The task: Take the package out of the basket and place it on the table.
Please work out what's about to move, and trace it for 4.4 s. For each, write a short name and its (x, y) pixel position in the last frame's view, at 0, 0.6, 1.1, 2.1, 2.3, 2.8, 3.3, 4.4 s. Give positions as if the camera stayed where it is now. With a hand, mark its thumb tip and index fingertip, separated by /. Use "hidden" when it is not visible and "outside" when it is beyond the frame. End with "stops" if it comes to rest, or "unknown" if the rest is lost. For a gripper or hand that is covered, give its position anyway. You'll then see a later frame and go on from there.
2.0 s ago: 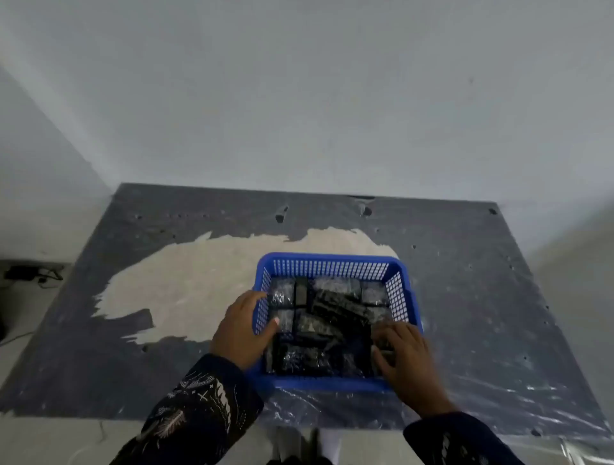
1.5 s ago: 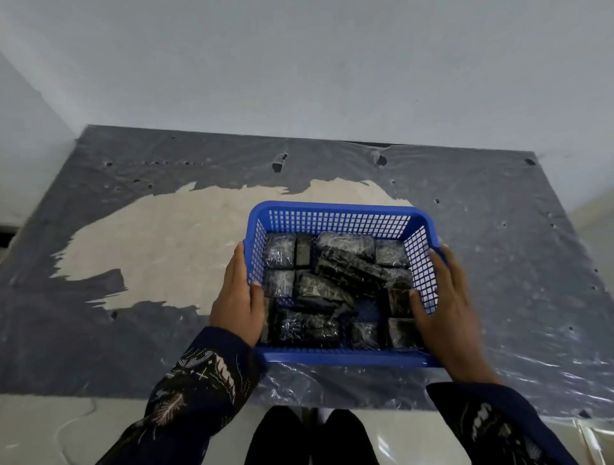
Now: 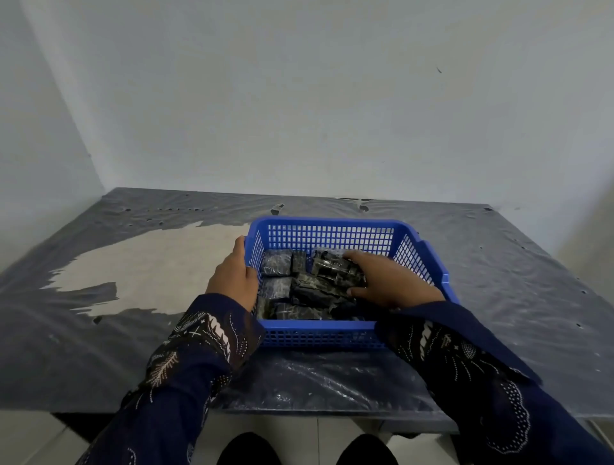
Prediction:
long dark package with cream label: (338, 268) (341, 255) (353, 273) (347, 246) (345, 239) (326, 247) (347, 260) (340, 268)
left hand: (247, 263)/(244, 232) (268, 255)/(245, 219) (321, 287)/(336, 241) (299, 265)/(287, 235) (348, 282)/(334, 221) (315, 277)/(325, 220) (257, 269)/(246, 240) (247, 272)/(242, 238)
right hand: (347, 289)/(343, 250) (355, 244)/(355, 259) (369, 243)/(354, 265) (351, 267)/(361, 242) (332, 251)/(355, 243) (352, 250)/(361, 216) (359, 274)/(362, 244) (344, 277)/(345, 243)

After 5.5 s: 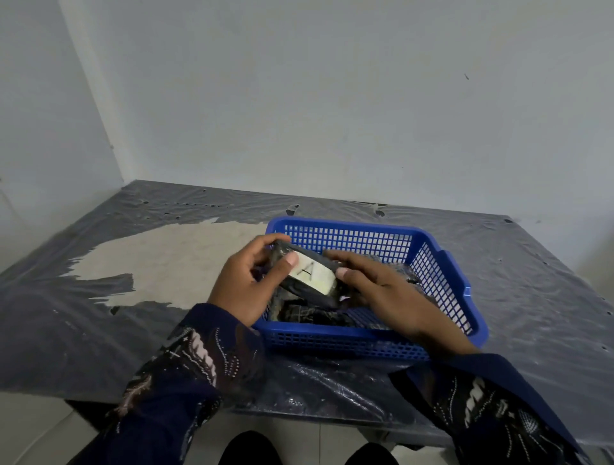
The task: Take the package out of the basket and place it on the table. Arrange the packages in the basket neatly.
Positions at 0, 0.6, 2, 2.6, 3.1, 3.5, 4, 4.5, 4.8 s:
long dark package with yellow label: (309, 274) (199, 282) stops
small package with wide white label: hidden hidden hidden (366, 284) (343, 274) (193, 286) (192, 318) stops
left hand: (294, 255)/(294, 240) (179, 272)/(167, 278) (268, 258)/(267, 239) (359, 275)/(358, 267) (333, 294)/(340, 255) (208, 295)/(194, 266) (208, 325)/(195, 304) (224, 285)/(199, 264) (268, 280)/(261, 254)
right hand: (341, 271)/(322, 259) (289, 314)/(309, 330) (371, 326)/(358, 321) (376, 269)/(365, 272) (362, 299)/(361, 259) (296, 327)/(315, 326) (297, 326)/(322, 332) (297, 325)/(317, 327) (343, 292)/(343, 290)

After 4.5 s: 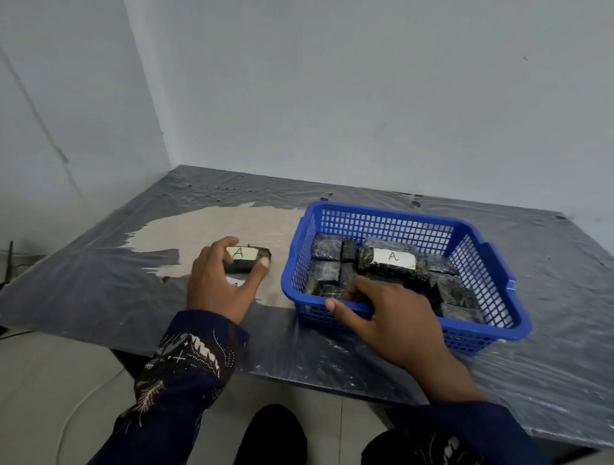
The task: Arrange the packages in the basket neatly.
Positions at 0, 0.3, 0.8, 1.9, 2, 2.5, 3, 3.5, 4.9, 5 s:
long dark package with white label: (332, 290) (332, 290) (370, 291) (379, 232) (383, 246) (364, 297) (356, 297) stops
small narrow package with blue A: (312, 286) (312, 286) (312, 286) (312, 286) (312, 286) (312, 286) (312, 286) (315, 283) (323, 265) (317, 273)
left hand: (264, 261)/(240, 241) (303, 260)/(297, 236) (302, 262)/(290, 228) (367, 257)/(347, 205) (336, 240)/(317, 199) (301, 248)/(297, 229) (299, 248)/(296, 228) (299, 249)/(298, 228) (336, 247)/(325, 237) (332, 258)/(324, 246)
right hand: (332, 301)/(351, 307) (378, 275)/(378, 274) (370, 306)/(365, 287) (389, 268)/(389, 227) (395, 275)/(390, 238) (379, 305)/(368, 290) (361, 304)/(362, 289) (313, 294)/(311, 268) (354, 297)/(368, 308) (357, 297)/(368, 311)

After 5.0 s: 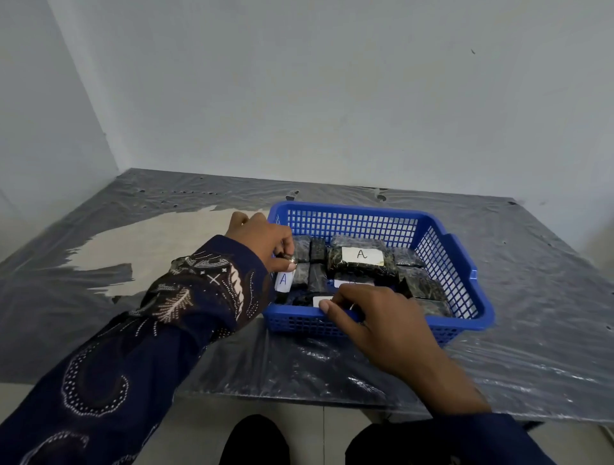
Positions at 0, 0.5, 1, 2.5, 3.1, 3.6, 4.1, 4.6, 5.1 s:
small narrow package with blue A: (284, 279) (288, 297) hidden hidden hidden hidden hidden hidden hidden
small dark package with blue A: (433, 308) (433, 308) (433, 308) (435, 277) (441, 263) (427, 294) (430, 310) (436, 308) (436, 308)
left hand: (299, 262)/(290, 250) (287, 286)/(284, 278) (331, 261)/(323, 267) (416, 296)/(434, 235) (441, 277)/(427, 235) (418, 308)/(417, 273) (412, 311)/(420, 295) (409, 287)/(418, 264) (414, 296)/(418, 272)
right hand: (325, 303)/(339, 315) (327, 300)/(344, 317) (336, 293)/(346, 304) (446, 253)/(417, 247) (451, 291)/(441, 251) (474, 249)/(463, 244) (463, 265)/(464, 240) stops

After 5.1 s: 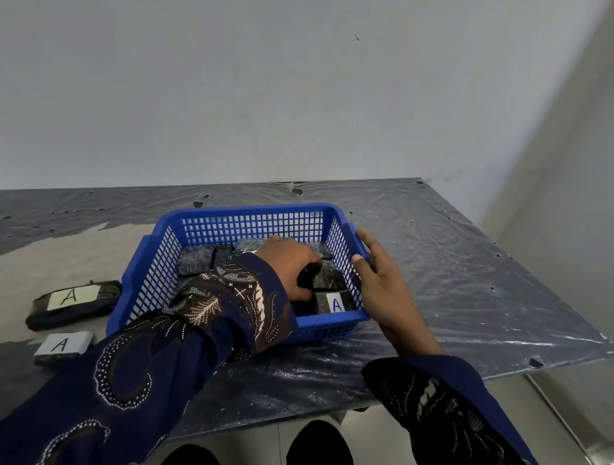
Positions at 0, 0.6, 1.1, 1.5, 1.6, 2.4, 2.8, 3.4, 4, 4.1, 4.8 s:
small dark package with blue A: (326, 278) (309, 231) (316, 226) (300, 242) (302, 253) (320, 270) (324, 284) stops
small shiny package with blue A: (318, 270) (318, 270) (318, 270) (318, 270) (318, 270) hidden hidden (314, 264) stops
left hand: (315, 293)/(320, 266) (290, 216)/(301, 233) (307, 203)/(311, 242) (292, 227)/(299, 246) (296, 230)/(295, 258) (318, 306)/(297, 321) (318, 304)/(297, 320) (318, 305)/(297, 318) (315, 305)/(297, 321) (315, 305)/(296, 322) (305, 244)/(314, 249)
right hand: (356, 255)/(355, 225) (353, 241)/(363, 216) (325, 245)/(334, 221) (315, 263)/(322, 224) (323, 261)/(316, 210) (329, 277)/(314, 251) (315, 272)/(313, 266) (311, 258)/(308, 252) (315, 262)/(317, 253) (318, 258)/(317, 245) (325, 283)/(327, 272)

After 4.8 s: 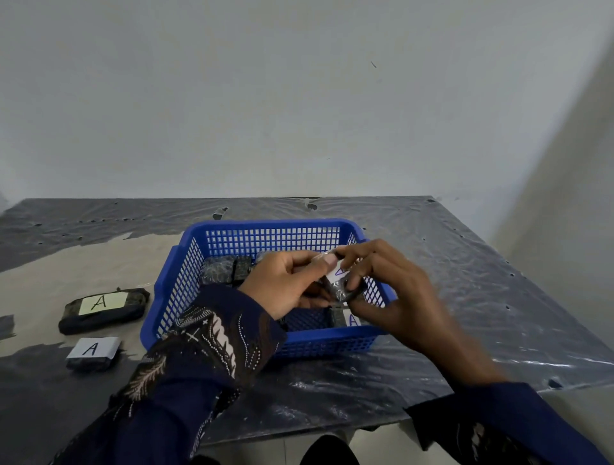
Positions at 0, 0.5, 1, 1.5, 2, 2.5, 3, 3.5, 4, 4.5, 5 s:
small shiny package with blue A: (337, 276) (336, 266) (332, 250) (338, 281) stops
small gray package with blue A: (332, 267) (332, 267) (332, 267) (332, 267) (336, 265) (335, 258) (331, 222) (328, 254) (314, 257) (331, 257) (326, 262)
left hand: (332, 259)/(338, 264) (331, 262)/(319, 248) (328, 243)/(328, 238) (339, 274)/(339, 270) (329, 266)/(331, 251) (332, 269)/(325, 251) (330, 204)/(329, 231) (334, 227)/(330, 266) (306, 215)/(309, 265) (320, 311)/(292, 332) (318, 310)/(296, 329)
right hand: (349, 297)/(352, 287) (343, 265)/(346, 248) (360, 278)/(368, 258) (383, 286)/(377, 254) (381, 285)/(376, 255) (381, 286)/(376, 256) (380, 287)/(376, 256) (336, 279)/(334, 240) (316, 278)/(308, 246) (344, 254)/(330, 245) (334, 266)/(322, 250)

